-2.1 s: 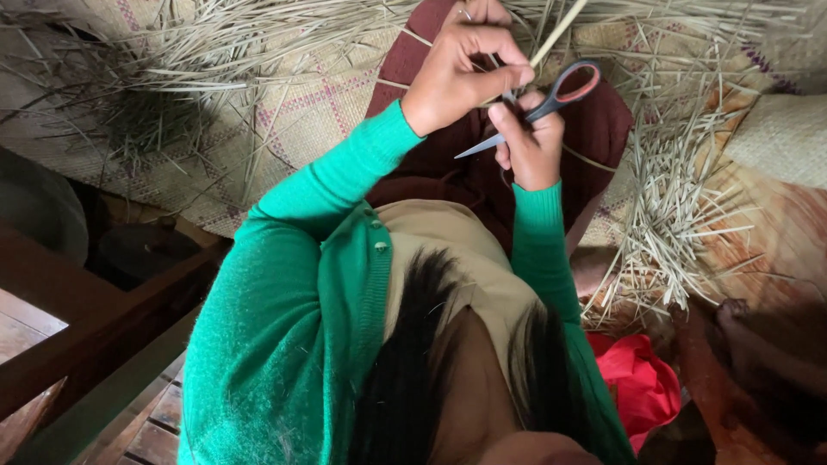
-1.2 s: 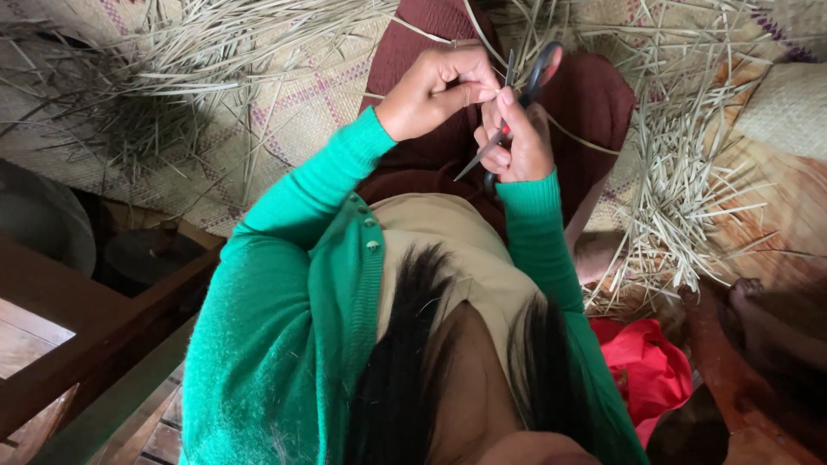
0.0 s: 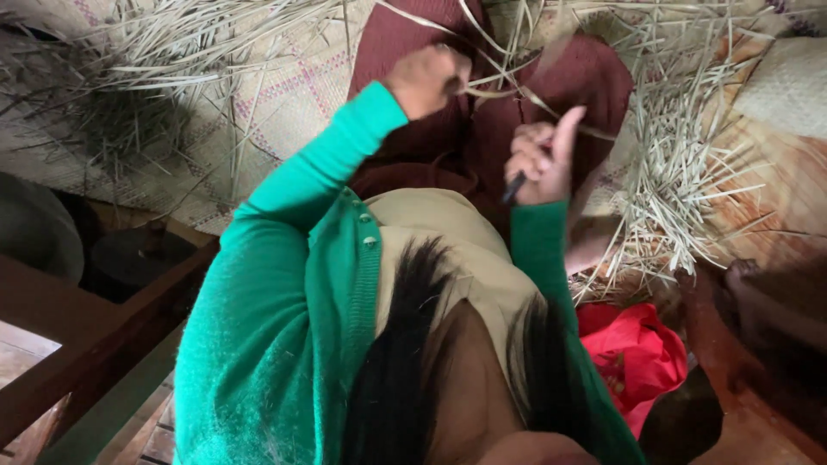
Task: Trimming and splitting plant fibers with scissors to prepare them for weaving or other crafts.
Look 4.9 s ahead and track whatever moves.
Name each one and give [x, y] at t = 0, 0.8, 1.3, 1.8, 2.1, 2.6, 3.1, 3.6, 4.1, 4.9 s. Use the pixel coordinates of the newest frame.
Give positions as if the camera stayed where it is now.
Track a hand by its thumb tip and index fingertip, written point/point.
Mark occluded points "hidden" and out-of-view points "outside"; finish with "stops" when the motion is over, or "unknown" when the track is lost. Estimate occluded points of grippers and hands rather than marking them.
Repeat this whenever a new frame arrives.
black and red scissors: [536, 136] [636, 152] [618, 137] [624, 124] [623, 117] [617, 128] [594, 131] [537, 104] [508, 107] [525, 114]
single pale fiber strip: [491, 92] [459, 95] [477, 125] hidden hidden hidden hidden hidden hidden [432, 116]
bunch of long pale fiber strips: hidden hidden hidden hidden outside outside outside [489, 58] [549, 74] [519, 80]
left hand: [446, 85]/[463, 83] [481, 40]/[476, 40] [481, 98]/[478, 74] outside outside outside outside [480, 10]/outside [491, 80]/[499, 80] [390, 59]/[396, 63]
right hand: [594, 120]/[563, 139] [661, 134]/[642, 130] [639, 117]/[619, 124] [635, 107]/[616, 115] [630, 98]/[611, 106] [623, 108]/[606, 119] [601, 111]/[587, 119] [540, 81]/[522, 95] [512, 78]/[499, 105] [537, 82]/[525, 114]

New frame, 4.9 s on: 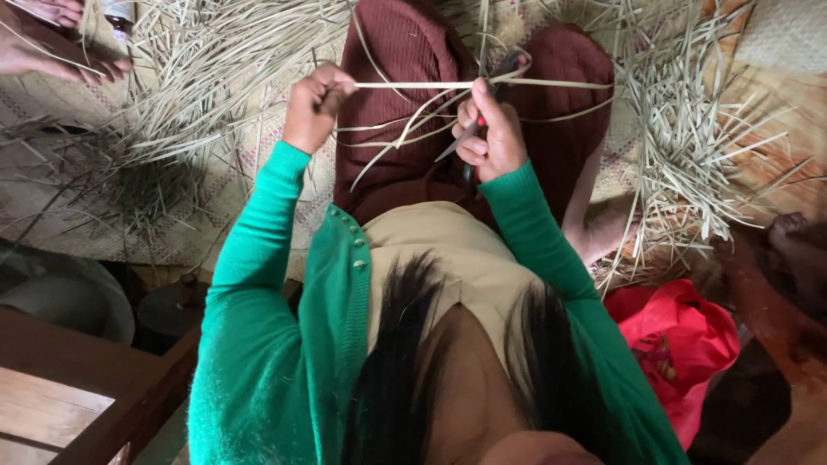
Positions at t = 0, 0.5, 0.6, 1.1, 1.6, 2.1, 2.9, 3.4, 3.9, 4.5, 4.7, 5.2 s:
black and red scissors: [481, 119] [473, 118] [469, 120] [474, 124] [479, 124] [560, 117] [465, 110] [460, 120] [483, 118] [456, 122] [469, 118] [456, 124]
bunch of long pale fiber strips: [472, 85] [464, 90] [476, 93] [489, 97] [457, 78] [336, 10] [397, 42] [472, 88] [412, 83] [428, 49] [421, 91] [460, 67]
left hand: [347, 90]/[352, 93] [355, 74]/[363, 56] [412, 91]/[425, 73] [411, 98]/[419, 99] [363, 71]/[364, 73] [309, 40]/[307, 37] [359, 92]/[371, 81] [426, 109]/[434, 111] [292, 65]/[298, 66] [292, 37]/[291, 19] [106, 20]/outside [419, 114]/[436, 107]
right hand: [485, 85]/[481, 119] [473, 89]/[467, 124] [465, 93]/[461, 126] [468, 99]/[467, 131] [475, 98]/[472, 133] [554, 91]/[538, 116] [459, 89]/[456, 112] [454, 97]/[450, 122] [488, 84]/[480, 120] [447, 98]/[451, 129] [461, 93]/[463, 124] [446, 103]/[451, 133]

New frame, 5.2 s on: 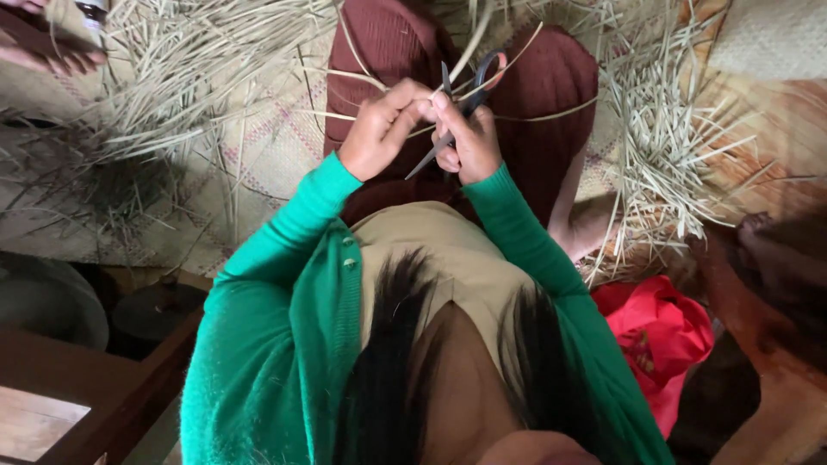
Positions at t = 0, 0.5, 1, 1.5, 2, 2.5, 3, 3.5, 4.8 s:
black and red scissors: [455, 123] [466, 124] [518, 115] [447, 113] [445, 121] [468, 120] [495, 107] [467, 109] [490, 123]
bunch of long pale fiber strips: [459, 67] [467, 77] [484, 77] [501, 78] [499, 78] [430, 86] [282, 19] hidden [418, 85]
left hand: [418, 113]/[435, 105] [416, 98]/[422, 99] [308, 37]/[308, 18] [416, 97]/[425, 73] [413, 102]/[415, 102] [355, 87]/[355, 86] [279, 31]/[277, 36] unknown
right hand: [445, 102]/[449, 132] [464, 91]/[462, 128] [561, 67]/[526, 98] [447, 83]/[444, 115] [442, 95]/[443, 129] [477, 88]/[468, 121] [518, 74]/[494, 110] [472, 75]/[454, 118] [502, 87]/[486, 128]

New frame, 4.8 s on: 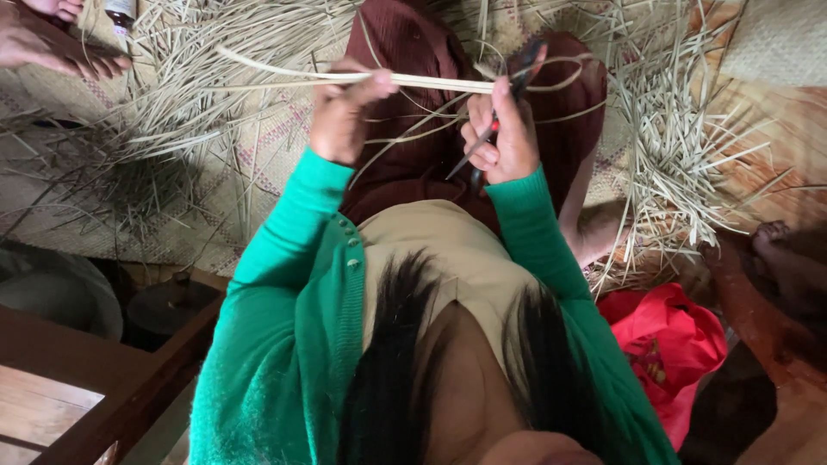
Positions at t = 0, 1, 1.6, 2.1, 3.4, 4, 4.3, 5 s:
black and red scissors: [498, 120] [463, 134] [472, 133] [533, 131] [446, 131] [453, 127] [455, 125] [460, 123]
bunch of long pale fiber strips: [426, 83] [475, 83] [499, 91] hidden [447, 89] [463, 86] stops
left hand: [382, 83]/[371, 80] [430, 121]/[432, 122] [413, 133]/[417, 103] [321, 87]/[329, 79] [417, 92]/[421, 86] [432, 115]/[435, 113] [430, 110]/[430, 106] [428, 106]/[432, 103]
right hand: [510, 85]/[494, 125] [464, 98]/[461, 139] [467, 104]/[470, 137] [574, 88]/[534, 124] [450, 103]/[441, 132] [449, 102]/[448, 124] [449, 103]/[448, 126] [458, 97]/[451, 114]

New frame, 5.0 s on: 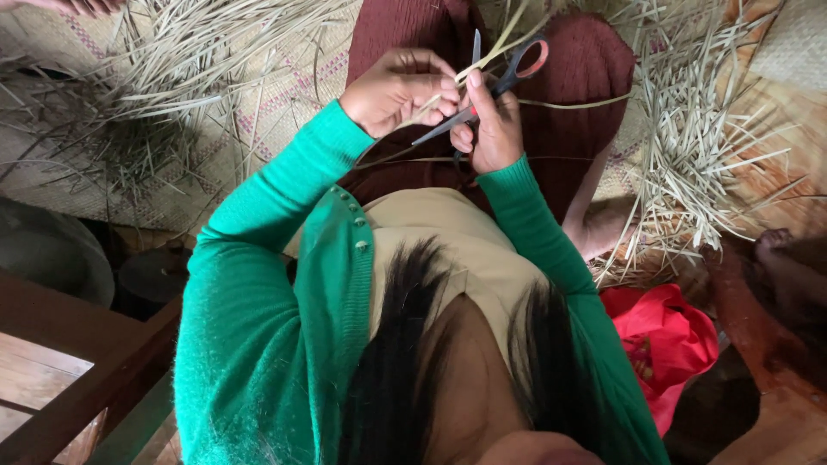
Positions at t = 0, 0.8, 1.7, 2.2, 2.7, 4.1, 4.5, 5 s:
black and red scissors: [478, 106] [491, 111] [495, 108] [514, 113] [488, 93] [513, 67] [513, 80] [645, 118]
bunch of long pale fiber strips: [478, 65] [476, 79] [535, 70] [486, 74] outside [527, 65] [526, 62] [489, 63]
left hand: [447, 84]/[450, 81] [406, 83]/[415, 83] [454, 96]/[480, 55] [427, 78]/[427, 82] [443, 1]/outside [493, 24]/[484, 23] [492, 42]/[475, 69] [335, 23]/[333, 36]
right hand: [479, 78]/[469, 96] [498, 79]/[488, 109] [497, 75]/[486, 110] [535, 74]/[513, 110] [476, 82]/[477, 82] [500, 66]/[491, 71] [528, 48]/[499, 82] [688, 88]/[650, 100]

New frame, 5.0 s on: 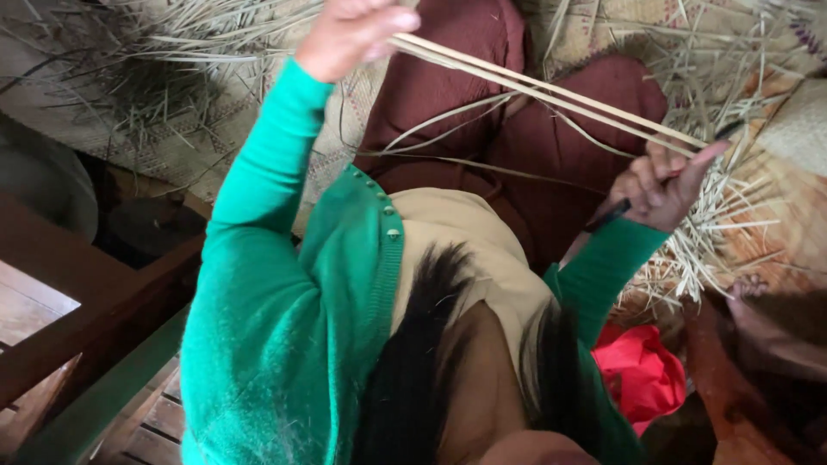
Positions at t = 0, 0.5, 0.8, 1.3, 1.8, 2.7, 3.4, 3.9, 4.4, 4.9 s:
black and red scissors: [672, 171] [625, 139] [611, 151] [630, 147] [618, 126] [668, 161] [566, 133] [528, 108] [695, 204] [732, 140]
bunch of long pale fiber strips: [543, 90] [573, 48] [562, 47] [548, 73] [548, 86] [546, 92] [504, 78] [477, 85] [523, 144] [529, 165]
left hand: [407, 22]/[402, 34] [421, 23]/[420, 46] [449, 57]/[459, 68] [439, 81]/[451, 20] [505, 66]/[512, 57] [469, 57]/[481, 40] [459, 59]/[466, 51] [453, 72]/[461, 76] [444, 112]/[446, 108] outside
right hand: [715, 151]/[681, 155] [688, 130]/[628, 137] [615, 142]/[597, 148] [577, 151]/[594, 140] [584, 132]/[613, 111] [635, 162]/[655, 162] [526, 147]/[530, 117] [513, 116]/[523, 106] [666, 212]/[695, 211] [672, 144]/[701, 116]

